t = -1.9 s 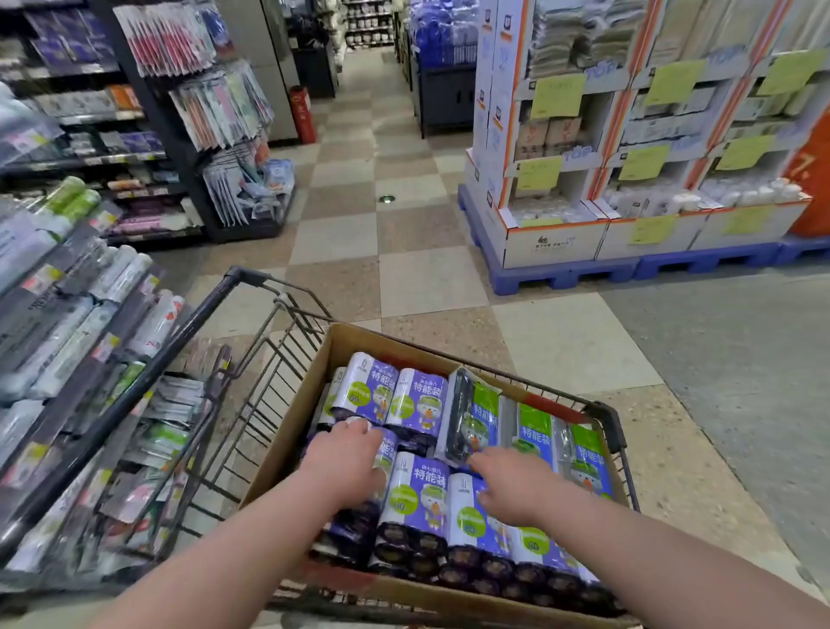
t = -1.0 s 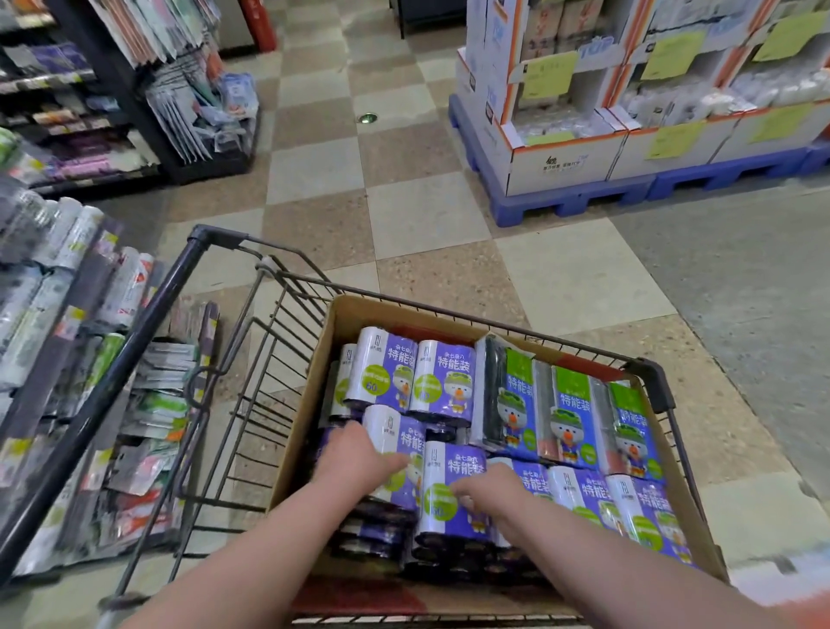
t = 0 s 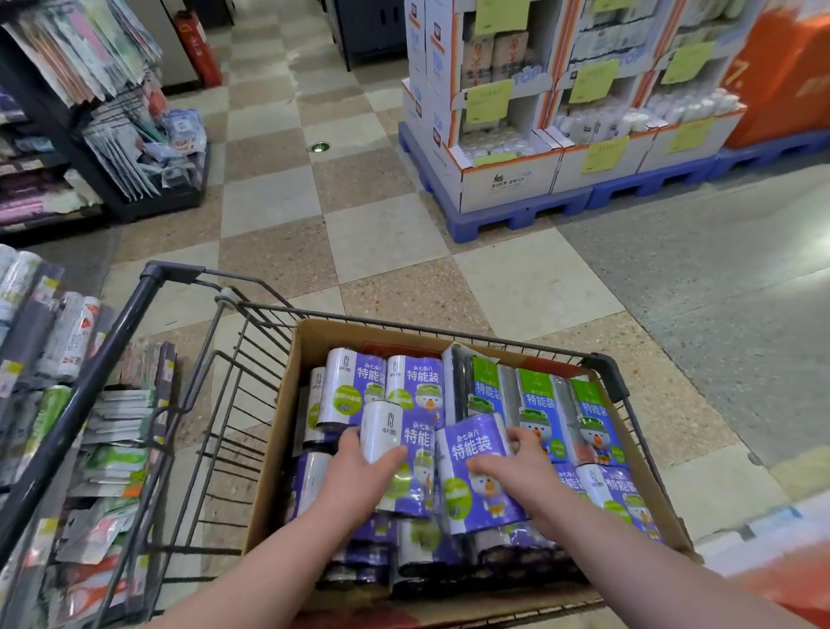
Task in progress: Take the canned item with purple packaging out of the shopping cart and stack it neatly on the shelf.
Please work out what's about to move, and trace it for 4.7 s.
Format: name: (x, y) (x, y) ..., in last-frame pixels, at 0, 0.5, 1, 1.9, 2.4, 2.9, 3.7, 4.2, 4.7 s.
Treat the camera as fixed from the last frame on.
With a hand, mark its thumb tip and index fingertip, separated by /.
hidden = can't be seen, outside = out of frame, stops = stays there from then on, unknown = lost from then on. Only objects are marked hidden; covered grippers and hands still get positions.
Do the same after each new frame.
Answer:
purple and white roll pack: (399, 457) (628, 476) hidden hidden hidden hidden hidden hidden hidden
purple and white roll pack: (479, 472) (817, 601) hidden hidden hidden hidden hidden hidden hidden
left hand: (403, 445)/(375, 432) (632, 459)/(611, 438) unknown
right hand: (469, 464)/(497, 436) (751, 552)/(808, 542) unknown

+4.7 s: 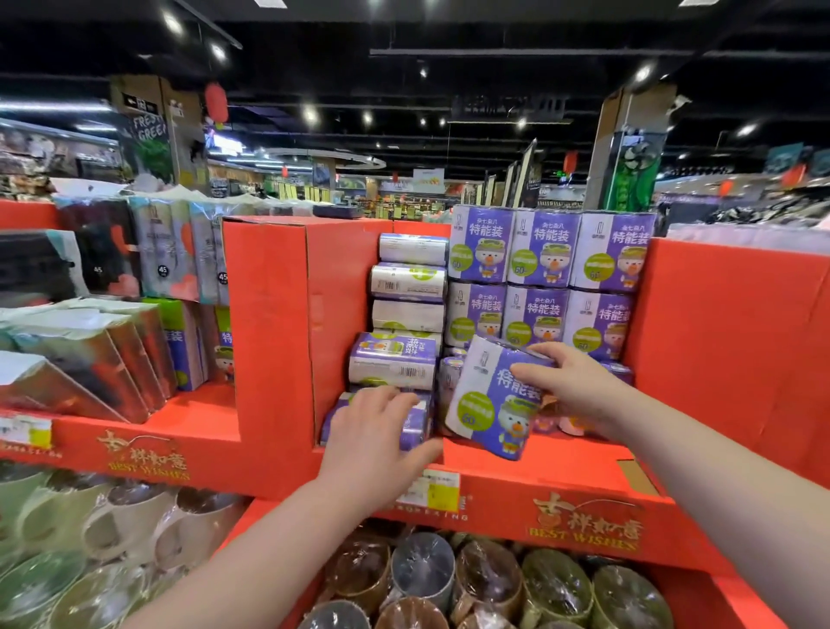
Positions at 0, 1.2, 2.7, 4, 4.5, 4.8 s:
purple and white roll pack: (497, 398) (465, 418) hidden hidden hidden hidden
left hand: (451, 441)/(423, 397) (419, 472)/(412, 408) unknown
right hand: (507, 371)/(516, 351) (474, 423)/(475, 376) unknown

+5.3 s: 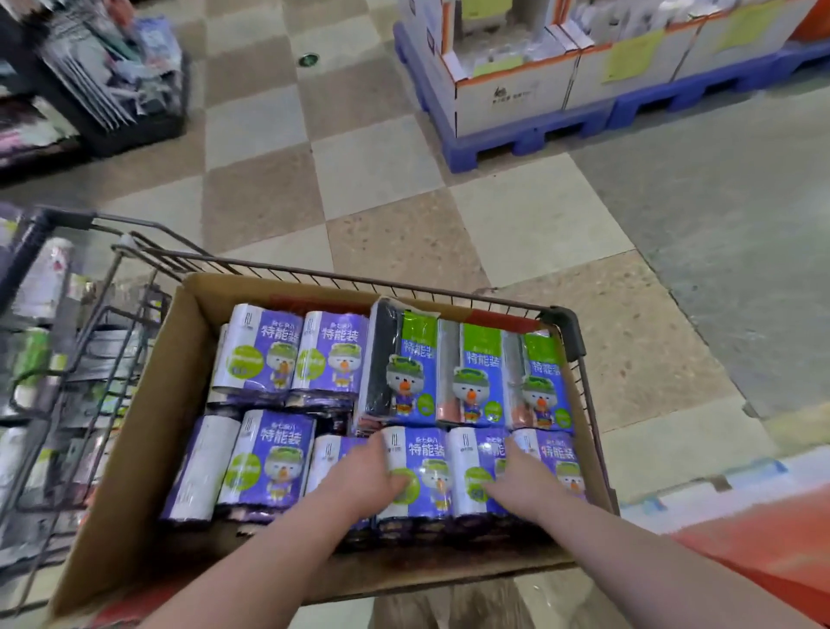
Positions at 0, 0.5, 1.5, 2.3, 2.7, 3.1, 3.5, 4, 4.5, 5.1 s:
purple and white roll pack: (415, 473) (400, 477) outside hidden hidden hidden hidden hidden hidden hidden
purple and white roll pack: (480, 471) (472, 479) outside hidden hidden hidden hidden hidden hidden hidden
left hand: (408, 472)/(381, 436) (411, 463)/(376, 461) (620, 622)/(601, 577) unknown
right hand: (482, 477)/(511, 432) (455, 472)/(489, 459) outside unknown

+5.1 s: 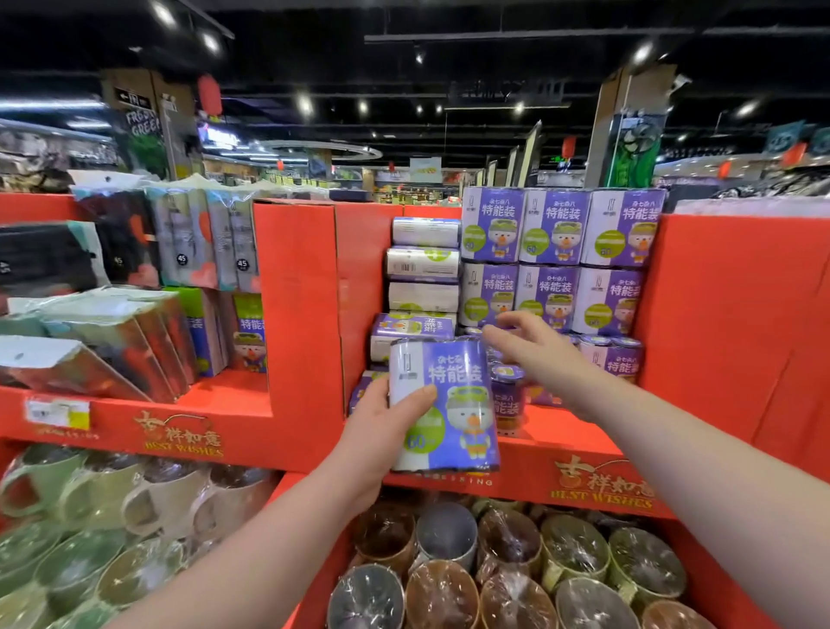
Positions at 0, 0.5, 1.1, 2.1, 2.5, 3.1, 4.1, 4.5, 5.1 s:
purple and white roll pack: (444, 405) (495, 381) (488, 386) (506, 409) (493, 406) (492, 404) hidden hidden hidden
left hand: (433, 393)/(431, 380) (434, 450)/(425, 377) (457, 461)/(425, 381) (485, 411)/(484, 367) (474, 425)/(464, 386) (430, 498)/(415, 424) unknown
right hand: (478, 333)/(489, 319) (498, 362)/(511, 322) (493, 383)/(497, 333) (503, 426)/(522, 354) (493, 425)/(511, 355) (472, 465)/(459, 402) unknown

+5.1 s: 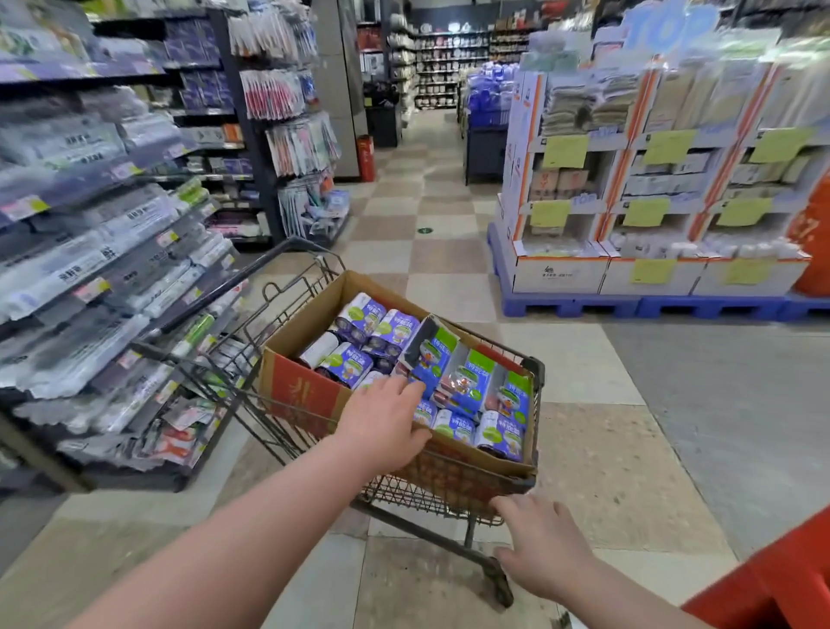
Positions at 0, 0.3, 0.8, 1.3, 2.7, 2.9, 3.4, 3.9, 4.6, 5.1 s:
purple and white roll pack: (501, 434) (501, 434) (501, 434) (497, 436) (480, 457) (480, 447) (489, 434) (561, 523) hidden hidden
purple and white roll pack: hidden hidden (363, 358) (376, 370) (366, 414) (369, 410) (397, 372) (468, 411) hidden hidden
left hand: (430, 421)/(422, 378) (414, 381)/(414, 343) (408, 381)/(415, 356) (411, 390)/(413, 371) (383, 394)/(384, 382) (383, 393)/(379, 376) (406, 357)/(399, 339) (490, 407)/(497, 402) unknown
right hand: (495, 536)/(487, 495) (476, 464)/(477, 433) (479, 402)/(488, 382) (499, 424)/(507, 424) (474, 423)/(498, 441) (469, 420)/(488, 431) (472, 407)/(494, 416) (538, 471)/(572, 497) unknown

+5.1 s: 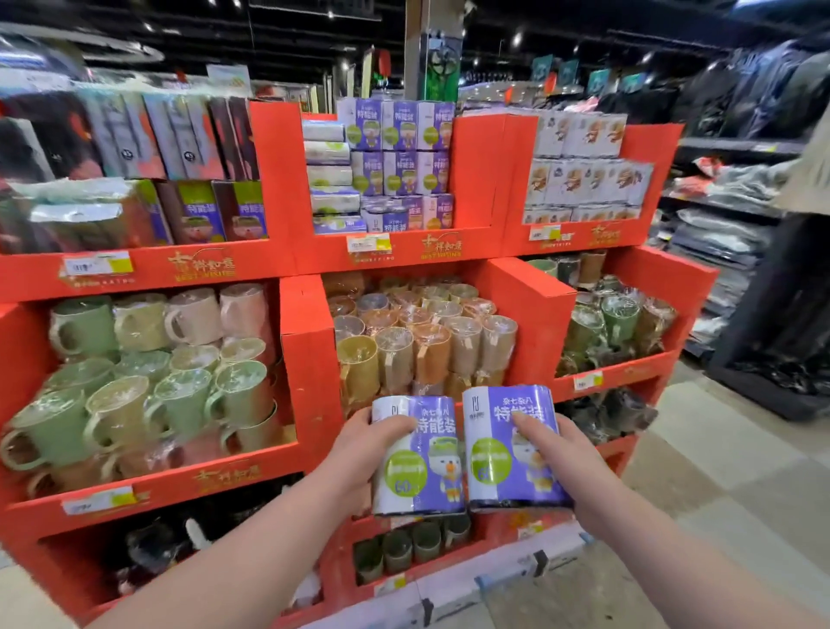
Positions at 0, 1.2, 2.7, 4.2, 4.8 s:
purple and white roll pack: (515, 446) (444, 191) hidden (430, 180) hidden
purple and white roll pack: (418, 455) (364, 245) (420, 190) (433, 200) hidden
left hand: (415, 423)/(409, 417) (358, 225)/(358, 223) (419, 175)/(400, 170) (395, 230)/(360, 220) (269, 348)/(215, 330)
right hand: (508, 412)/(511, 414) (440, 173)/(444, 177) (419, 174)/(416, 173) (387, 220)/(377, 211) (298, 316)/(276, 304)

